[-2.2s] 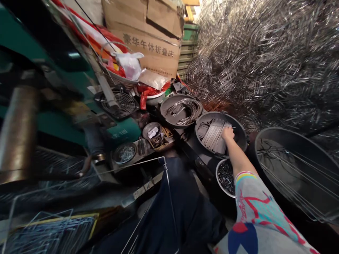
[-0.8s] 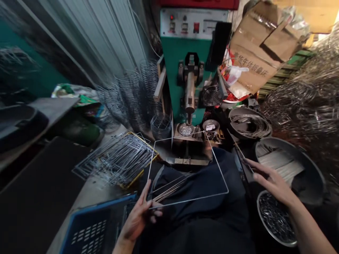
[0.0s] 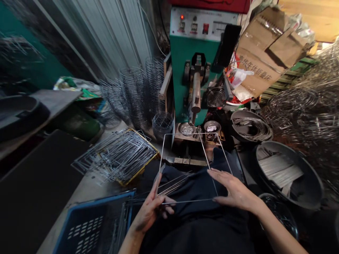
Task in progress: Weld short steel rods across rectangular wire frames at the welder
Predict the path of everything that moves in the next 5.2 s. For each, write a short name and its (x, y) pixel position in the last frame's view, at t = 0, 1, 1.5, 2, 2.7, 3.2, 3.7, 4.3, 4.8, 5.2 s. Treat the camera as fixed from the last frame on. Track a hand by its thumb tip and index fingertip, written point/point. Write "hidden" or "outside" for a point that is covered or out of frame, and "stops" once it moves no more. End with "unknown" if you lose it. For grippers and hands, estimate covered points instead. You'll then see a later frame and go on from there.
rectangular wire frame: (195, 166) (197, 164) (201, 167) (200, 165) (198, 163) (199, 162) (200, 160) (197, 157) (192, 115) (190, 108)
short steel rod: (208, 164) (196, 166) (189, 167) (201, 162) (198, 163) (200, 161) (200, 160) (199, 157) (190, 113) (189, 106)
left hand: (166, 195)/(159, 177) (167, 195)/(161, 176) (172, 198)/(165, 177) (170, 197)/(163, 176) (169, 200)/(160, 177) (169, 200)/(160, 176) (170, 197)/(161, 174) (170, 193)/(163, 171) (170, 134)/(165, 124) (169, 126)/(165, 117)

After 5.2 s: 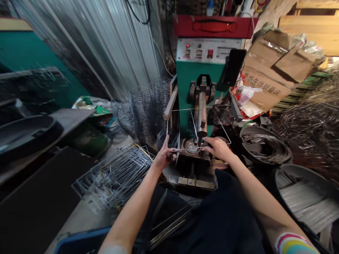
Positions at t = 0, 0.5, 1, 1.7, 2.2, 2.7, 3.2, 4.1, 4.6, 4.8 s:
rectangular wire frame: (196, 129) (196, 129) (196, 128) (209, 210) (206, 191) (204, 177) (205, 167) (201, 171) (194, 168) (194, 166)
short steel rod: (194, 127) (194, 127) (195, 127) (211, 210) (212, 194) (213, 181) (205, 174) (199, 176) (195, 178) (194, 174)
small metal piece: hidden hidden hidden hidden hidden outside (277, 198) (218, 168) (204, 160) (203, 159)
left hand: (174, 149)/(169, 138) (174, 148)/(169, 136) (174, 148)/(169, 136) (157, 167)/(168, 166) unknown
right hand: (202, 148)/(201, 138) (202, 147)/(200, 143) (221, 136)/(224, 130) (280, 232)/(268, 225) outside outside (278, 201)/(278, 205) (218, 169)/(217, 173) (204, 159)/(204, 165) (203, 159)/(202, 163)

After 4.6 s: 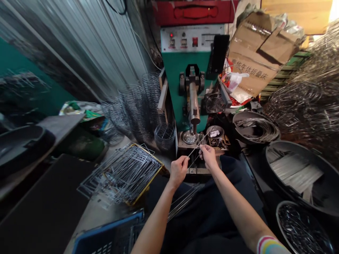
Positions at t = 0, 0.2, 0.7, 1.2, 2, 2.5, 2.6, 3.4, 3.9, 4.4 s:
rectangular wire frame: (192, 153) (191, 152) (189, 149) (189, 145) (188, 144) (191, 140) (190, 140) (188, 152) (77, 181) (100, 182)
short steel rod: (193, 162) (192, 159) (189, 153) (189, 151) hidden hidden hidden hidden hidden hidden
small metal piece: (200, 145) (198, 144) (195, 142) (194, 139) (194, 138) (198, 134) (198, 133) hidden hidden hidden
left hand: (187, 158)/(191, 159) (186, 159)/(189, 160) (183, 157)/(186, 158) (183, 155)/(186, 156) (182, 151)/(186, 153) (186, 145)/(189, 147) (186, 144)/(188, 147) (184, 154)/(186, 156) (75, 193)/(86, 191) (124, 193)/(125, 194)
right hand: (200, 145)/(201, 150) (198, 144)/(199, 149) (195, 143)/(196, 147) (195, 140)/(197, 145) (194, 137)/(196, 142) (198, 133)/(200, 139) (198, 133)/(200, 138) (210, 156)/(213, 161) (221, 168)/(223, 169) (221, 165)/(223, 165)

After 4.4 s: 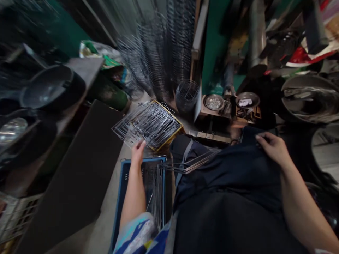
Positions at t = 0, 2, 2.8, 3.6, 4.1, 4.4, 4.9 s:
rectangular wire frame: hidden (231, 166) (227, 148) (238, 147) (240, 149) (240, 148) (245, 148)
short steel rod: hidden hidden (285, 152) (256, 149) (256, 150) (253, 147) (238, 149)
left hand: (153, 142)/(153, 142) (206, 182)/(191, 162) (197, 176)/(186, 156) (206, 173)/(194, 153) (208, 173)/(195, 153) stops
right hand: (256, 138)/(256, 139) outside (289, 190)/(285, 163) (256, 184)/(251, 162) (254, 178)/(250, 158) (251, 177)/(247, 159) (241, 184)/(235, 162)

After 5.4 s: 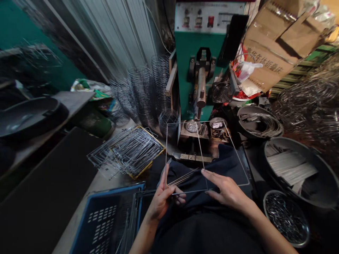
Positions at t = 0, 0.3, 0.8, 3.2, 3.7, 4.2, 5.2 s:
rectangular wire frame: (202, 155) (204, 157) (206, 155) (202, 147) (202, 145) (201, 143) (197, 139)
short steel rod: (202, 155) (204, 156) (205, 154) (203, 154) (205, 151) (208, 148) hidden
left hand: (175, 185)/(166, 168) (176, 189)/(167, 170) (178, 186)/(168, 168) (166, 147)/(167, 141) unknown
right hand: (209, 192)/(201, 172) (212, 194)/(203, 174) (214, 191)/(205, 171) (241, 162)/(237, 160) (293, 177)/(288, 176) (289, 207)/(288, 205) (232, 151)/(230, 154)

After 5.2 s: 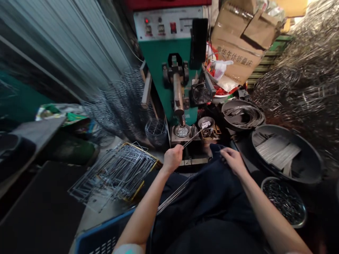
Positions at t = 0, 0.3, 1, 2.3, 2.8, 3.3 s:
rectangular wire frame: (185, 145) (184, 147) (177, 145) (175, 136) stops
small metal piece: (220, 150) (198, 147) (186, 136) (182, 129) stops
left hand: (182, 146)/(182, 148) (188, 145)/(187, 147) (172, 153)/(175, 154) (169, 146)/(173, 147) stops
right hand: (221, 151)/(220, 154) (198, 148)/(200, 152) (186, 136)/(188, 140) (182, 130)/(184, 132) stops

